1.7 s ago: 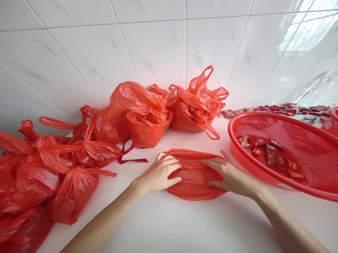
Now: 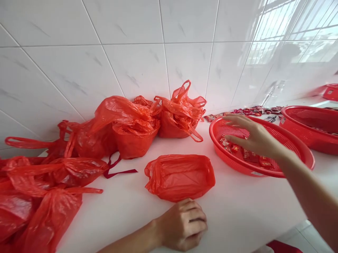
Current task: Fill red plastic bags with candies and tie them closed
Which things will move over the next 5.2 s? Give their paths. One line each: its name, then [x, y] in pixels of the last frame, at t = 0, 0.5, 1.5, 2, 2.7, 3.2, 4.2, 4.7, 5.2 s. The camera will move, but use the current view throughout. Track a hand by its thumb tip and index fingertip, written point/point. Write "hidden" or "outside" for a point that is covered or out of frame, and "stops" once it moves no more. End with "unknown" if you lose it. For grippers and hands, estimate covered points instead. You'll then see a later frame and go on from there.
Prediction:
red candy packet with white lettering: hidden hidden hidden hidden [240, 148] [222, 135] [186, 175] [188, 180] [188, 180]
small red candy with round white logo: hidden hidden hidden hidden hidden [215, 137] [168, 168] stops
small red candy with gold lettering: hidden hidden hidden hidden hidden [217, 141] [172, 179] stops
left hand: [203, 233]/[207, 231] [201, 229]/[204, 230] [201, 226]/[206, 230] [202, 225]/[206, 230] [201, 224]/[206, 230] [195, 211]/[204, 205] [195, 213]/[205, 207] stops
right hand: [226, 135]/[219, 119] [227, 140]/[231, 140] unknown

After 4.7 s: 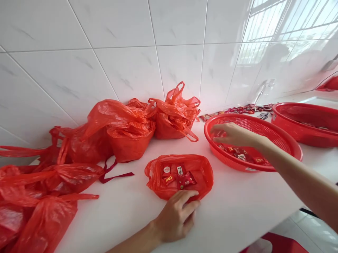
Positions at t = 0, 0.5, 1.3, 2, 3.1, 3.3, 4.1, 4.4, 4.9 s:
red candy packet with white lettering: [186, 180] [186, 180] [186, 180] [187, 171] [181, 174] [182, 175] [181, 177] [180, 169] [181, 170]
left hand: [192, 211]/[201, 206] [192, 211]/[201, 207] [194, 214]/[202, 208] [165, 173]/[167, 166] [175, 178]/[180, 175] [175, 179]/[180, 176] [173, 173]/[179, 173] [174, 178]/[172, 170] [176, 180]/[171, 165]
right hand: [216, 142]/[212, 141] [227, 145]/[231, 142] [186, 181]/[184, 178] [189, 174]/[187, 172] [180, 179]/[181, 175] [180, 179]/[181, 177] [181, 181]/[180, 178] [183, 178]/[178, 160] [183, 172]/[181, 173]

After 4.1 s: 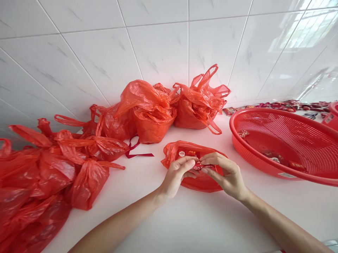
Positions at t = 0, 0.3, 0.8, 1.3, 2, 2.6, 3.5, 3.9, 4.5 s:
red candy packet with white lettering: [198, 166] [199, 158] [199, 159] [201, 164] [198, 165] [199, 160] [199, 161] [199, 166] [199, 170]
left hand: [194, 160]/[199, 161] [195, 165]/[194, 157] [197, 167]/[192, 152] [198, 168]/[199, 158] [194, 159]/[196, 158] [191, 155]/[190, 163] [191, 158]/[189, 165] [194, 158]/[194, 162] [198, 164]/[195, 166]
right hand: [203, 169]/[201, 166] [206, 166]/[201, 148] [206, 161]/[202, 162] [204, 165]/[200, 161] [203, 161]/[200, 165] [202, 163]/[201, 173] [203, 163]/[202, 171] [200, 168]/[198, 174] [201, 167]/[199, 168]

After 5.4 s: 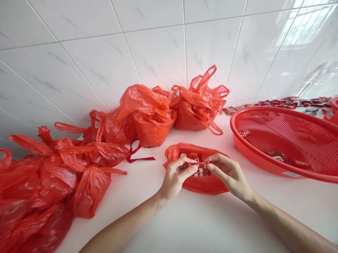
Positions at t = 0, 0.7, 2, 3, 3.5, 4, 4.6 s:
red plastic bag: [198, 169] [198, 169] [198, 169] [198, 169] [199, 169] [197, 161] [193, 157]
left hand: [198, 165]/[198, 167] [200, 167]/[199, 164] [198, 163]/[202, 166] [173, 145]/[173, 141] [174, 160]/[176, 144] [169, 147]/[171, 135] [156, 137]/[156, 133]
right hand: [207, 165]/[206, 167] [207, 164]/[207, 171] [205, 166]/[206, 171] [204, 163]/[203, 159] [204, 179]/[193, 174] [208, 170]/[202, 160] [210, 162]/[204, 148]

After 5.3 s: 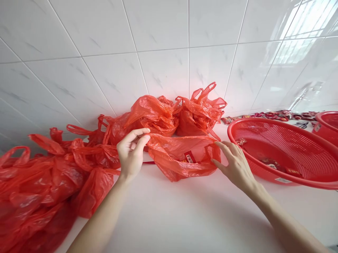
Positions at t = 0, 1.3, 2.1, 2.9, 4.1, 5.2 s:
red plastic bag: [184, 157] [187, 150] [195, 147] [191, 144] [193, 144] [194, 149]
left hand: [148, 134]/[148, 131] [184, 119]/[182, 109] [191, 107]/[187, 107] [160, 117]/[157, 115] [170, 129]/[167, 131] [197, 105]/[197, 102]
right hand: [214, 157]/[211, 142] [204, 119]/[206, 120] [196, 129]/[196, 134] [218, 107]/[217, 115] [214, 112]/[215, 116] [205, 120]/[209, 114]

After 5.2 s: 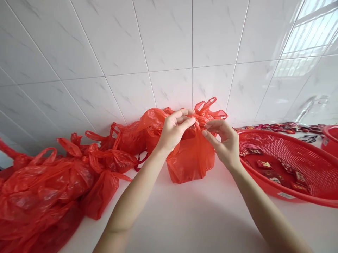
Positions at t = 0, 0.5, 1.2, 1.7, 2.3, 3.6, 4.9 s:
left hand: [196, 118]/[196, 115] [194, 120]/[197, 118] [196, 125]/[195, 124] [189, 126]/[193, 127] [201, 128]/[199, 125] [198, 128]/[202, 122] [204, 124]/[202, 134]
right hand: [203, 131]/[206, 126] [202, 134]/[205, 138] [212, 131]/[215, 136] [205, 136]/[207, 136] [204, 134]/[207, 138] [212, 127]/[213, 133] [208, 135]/[208, 140]

